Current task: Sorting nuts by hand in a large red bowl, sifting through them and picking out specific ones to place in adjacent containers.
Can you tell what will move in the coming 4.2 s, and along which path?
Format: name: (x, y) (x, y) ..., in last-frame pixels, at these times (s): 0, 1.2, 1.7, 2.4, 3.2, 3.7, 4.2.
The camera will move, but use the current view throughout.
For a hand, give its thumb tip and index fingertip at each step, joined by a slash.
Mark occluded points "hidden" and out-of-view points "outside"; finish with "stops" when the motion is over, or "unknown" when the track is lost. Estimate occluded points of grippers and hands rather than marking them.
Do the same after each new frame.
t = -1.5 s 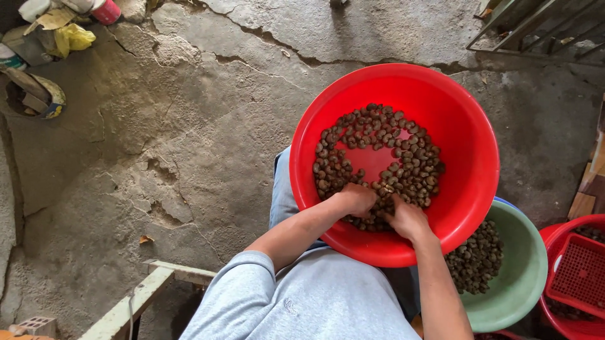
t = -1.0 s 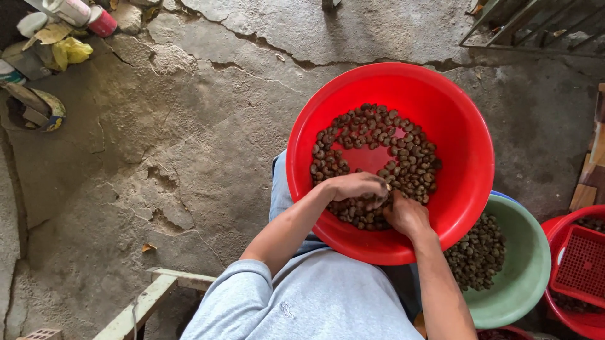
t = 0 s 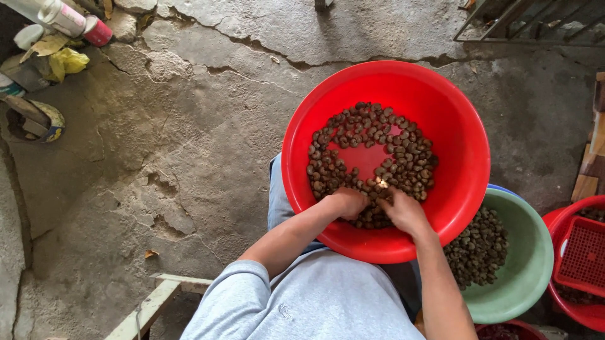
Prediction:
left hand: (355, 212)/(354, 212) (364, 217)/(362, 209) (355, 211)/(353, 208) (380, 178)/(379, 186) (361, 194)/(364, 181) (372, 192)/(379, 181) (391, 174)/(388, 180)
right hand: (381, 205)/(385, 198) (407, 169)/(404, 190) (380, 208)/(381, 195) (388, 203)/(388, 190) (426, 169)/(414, 184) (401, 176)/(396, 177) (393, 191)/(390, 178)

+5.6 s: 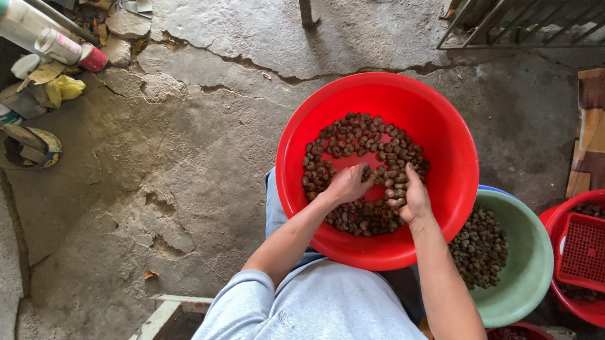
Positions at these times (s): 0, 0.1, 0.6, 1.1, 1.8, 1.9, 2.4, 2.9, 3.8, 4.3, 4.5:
handful of brown cashew nuts: (396, 187) (392, 192) (393, 189) (482, 200) hidden hidden hidden hidden hidden hidden hidden
left hand: (372, 181)/(366, 181) (382, 178)/(374, 172) (394, 188)/(399, 173) (342, 226)/(337, 217) (349, 229)/(350, 229) (350, 232)/(351, 230) (355, 227)/(358, 227) (341, 201)/(345, 195) (330, 206)/(328, 209) (333, 205)/(331, 199) (334, 193)/(329, 189)
right hand: (410, 164)/(393, 175) (406, 163)/(384, 176) (408, 161)/(407, 189) (500, 185)/(486, 180) (496, 237)/(495, 235) (497, 229)/(507, 229) (385, 201)/(388, 195) (353, 234)/(355, 228) (347, 220)/(347, 210) (344, 216)/(346, 206) (339, 219)/(340, 200)

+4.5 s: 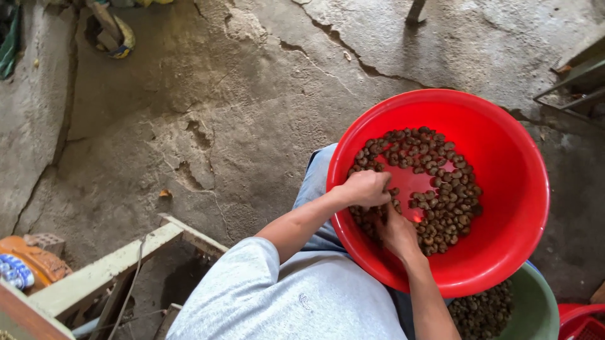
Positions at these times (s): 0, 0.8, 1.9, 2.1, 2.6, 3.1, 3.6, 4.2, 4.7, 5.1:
left hand: (384, 196)/(379, 190) (373, 196)/(369, 195) (405, 198)/(399, 202) (415, 182)/(411, 193) (370, 204)/(365, 202) (370, 207)/(369, 204) (403, 197)/(401, 199) (375, 193)/(372, 185) (364, 197)/(364, 194) (368, 196)/(366, 197)
right hand: (377, 222)/(384, 205) (380, 219)/(383, 213) (374, 221)/(380, 217) (373, 222)/(379, 217) (432, 202)/(427, 201) (429, 197)/(422, 206) (385, 219)/(399, 208) (383, 226)/(389, 212) (382, 232)/(391, 220) (382, 237)/(389, 223)

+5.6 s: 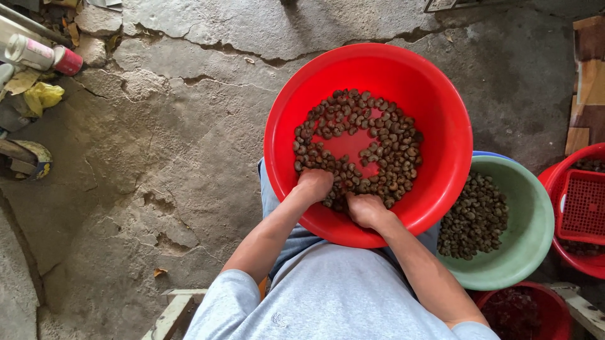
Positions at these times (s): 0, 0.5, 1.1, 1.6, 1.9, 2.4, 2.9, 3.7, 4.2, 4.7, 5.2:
handful of brown cashew nuts: hidden hidden hidden hidden hidden (380, 182) hidden hidden hidden (352, 177) (361, 166)
left hand: (323, 181)/(322, 188) (322, 185)/(322, 186) (322, 190)/(322, 192) (323, 197)/(320, 199) (328, 202)/(322, 198) (334, 171)/(342, 170) (332, 153)/(331, 151) (320, 159)/(322, 156) (333, 153)/(328, 152) (356, 145)/(359, 137) (362, 168)/(363, 154)
right hand: (352, 210)/(351, 196) (355, 209)/(348, 194) (354, 209)/(358, 210) (354, 213)/(362, 214) (351, 198)/(351, 204) (379, 157)/(373, 172) (344, 186)/(346, 177) (348, 191)/(350, 188) (343, 184)/(347, 187) (353, 154)/(345, 163) (370, 151)/(359, 157)

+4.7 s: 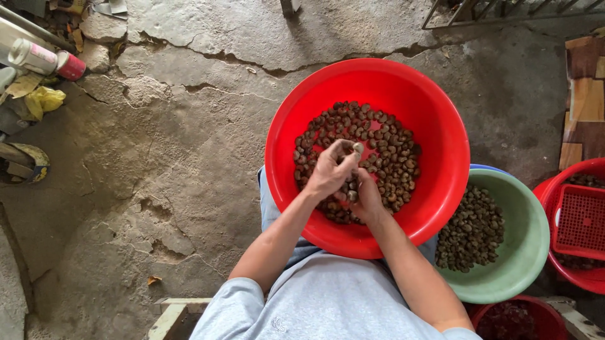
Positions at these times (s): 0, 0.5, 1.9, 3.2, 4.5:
handful of brown cashew nuts: (352, 187) (361, 176) hidden hidden hidden
left hand: (357, 156)/(360, 148) (362, 178)/(363, 164) (311, 156)/(313, 145) (322, 154)/(326, 146) (315, 158)/(314, 159)
right hand: (353, 164)/(345, 173) (370, 161)/(359, 166) (506, 201)/(523, 193) (386, 172)/(399, 149) (353, 157)/(354, 150)

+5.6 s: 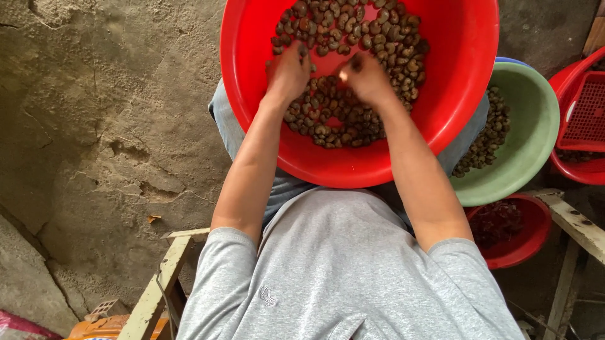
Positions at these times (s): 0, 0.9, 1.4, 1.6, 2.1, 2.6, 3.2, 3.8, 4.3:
handful of brown cashew nuts: hidden hidden (378, 60) (367, 82) hidden hidden (373, 85) (361, 84) (362, 75)
left hand: (307, 56)/(303, 51) (319, 53)/(322, 58) (328, 84)/(323, 72) (327, 86)/(322, 72) (334, 73)/(320, 69) (316, 40)/(324, 48) (329, 98)/(328, 85) (331, 78)/(322, 74) (363, 78)/(359, 55)
right hand: (345, 73)/(346, 70) (335, 87)/(342, 74) (388, 35)/(375, 43) (366, 45)/(362, 70) (335, 105)/(342, 92) (334, 91)/(340, 87) (379, 40)/(373, 63) (365, 48)/(356, 66) (368, 50)/(353, 63)

